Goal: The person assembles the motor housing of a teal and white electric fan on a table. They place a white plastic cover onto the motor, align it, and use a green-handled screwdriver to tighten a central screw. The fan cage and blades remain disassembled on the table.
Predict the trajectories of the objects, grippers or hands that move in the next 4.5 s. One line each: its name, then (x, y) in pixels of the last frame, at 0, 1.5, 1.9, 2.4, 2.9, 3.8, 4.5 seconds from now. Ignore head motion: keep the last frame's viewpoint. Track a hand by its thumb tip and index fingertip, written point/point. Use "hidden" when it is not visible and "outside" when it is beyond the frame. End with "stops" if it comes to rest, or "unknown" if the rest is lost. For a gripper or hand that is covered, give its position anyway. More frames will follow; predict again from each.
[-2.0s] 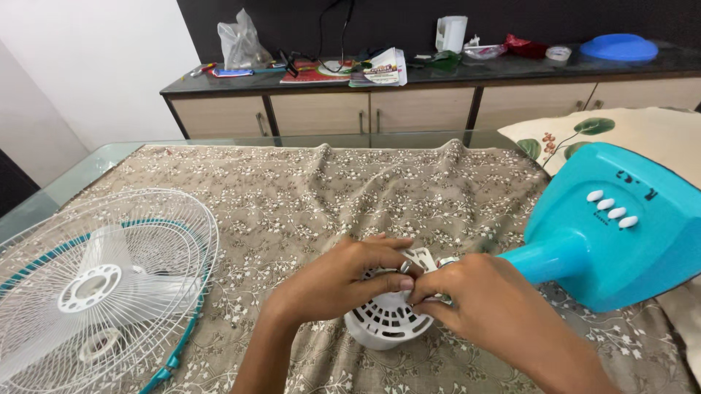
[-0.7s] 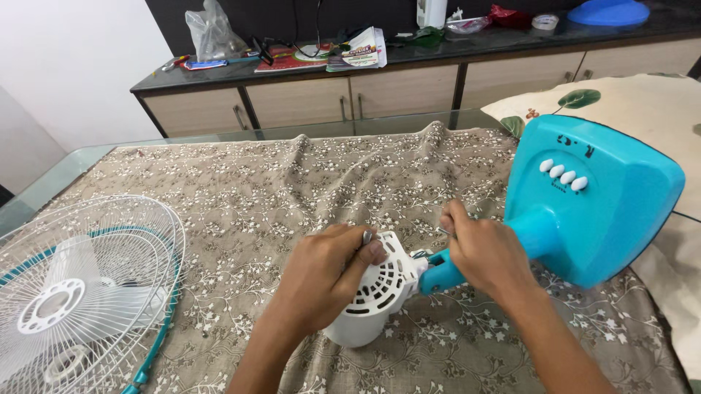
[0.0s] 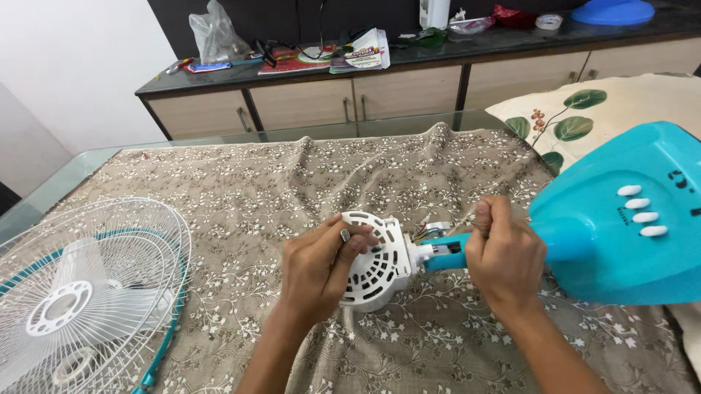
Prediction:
teal fan stand with white motor housing: (570, 239) (574, 244) (570, 255) (565, 255) (579, 253) (601, 269) (604, 273)
round white slotted motor cover: (370, 260) (370, 288) (362, 296) (369, 294) stops
left hand: (359, 235)/(368, 239) (405, 331)/(375, 271) (408, 340)/(298, 265) (399, 330)/(330, 256) (396, 326)/(357, 260) (395, 328)/(356, 264) (393, 331)/(352, 257)
right hand: (477, 206)/(482, 208) (398, 235)/(395, 237) (405, 244)/(391, 247) (386, 261)/(376, 282) (386, 260)/(379, 282) (412, 317)/(398, 296) (472, 250)/(473, 246)

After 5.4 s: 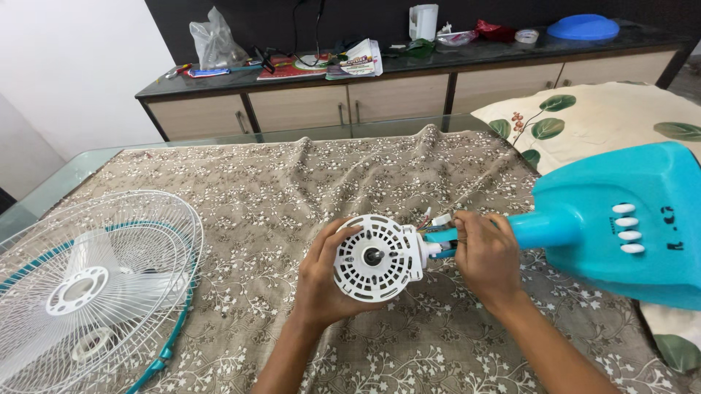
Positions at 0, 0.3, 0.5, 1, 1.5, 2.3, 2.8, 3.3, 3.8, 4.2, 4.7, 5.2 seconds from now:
teal fan stand with white motor housing: (556, 228) (563, 232) (564, 234) (565, 234) (569, 239) (569, 252) (574, 258) (567, 240) (553, 228) (548, 224) (555, 222) (555, 227)
round white slotted motor cover: (373, 258) (374, 260) (374, 260) (372, 260) (371, 265) (370, 269) (371, 274) (373, 273) (374, 260) (374, 251) (391, 262) (364, 251)
left hand: (390, 295)/(356, 227) (388, 297)/(357, 227) (387, 297)/(356, 228) (388, 297)/(356, 229) (381, 304)/(356, 232) (382, 306)/(355, 236) (385, 307)/(359, 241) (387, 307)/(357, 243) (387, 305)/(352, 226) (388, 300)/(348, 216) (407, 293)/(355, 226) (386, 286)/(341, 218)
right hand: (457, 222)/(458, 217) (459, 225)/(459, 218) (462, 226)/(461, 218) (461, 225)/(462, 218) (468, 228)/(469, 221) (456, 251)/(459, 242) (472, 247)/(472, 244) (468, 235)/(467, 226) (461, 222)/(456, 216) (457, 221)/(454, 211) (461, 229)/(459, 217) (455, 217)/(456, 216)

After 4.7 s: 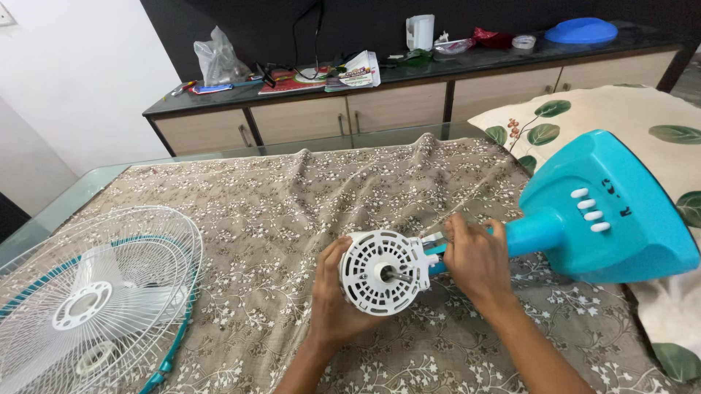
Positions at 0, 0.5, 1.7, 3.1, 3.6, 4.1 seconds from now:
teal fan stand with white motor housing: (542, 231) (542, 236) (525, 237) (528, 243) stops
round white slotted motor cover: (381, 273) (355, 263) (353, 260) (361, 261) stops
left hand: (398, 304)/(345, 239) (377, 296)/(331, 231) (374, 291)/(328, 230) (376, 296)/(332, 234) stops
right hand: (452, 238)/(451, 226) (445, 226)/(446, 225) (363, 285)/(360, 272) (364, 287)/(361, 278) (364, 289)/(362, 277) (369, 293)/(364, 280)

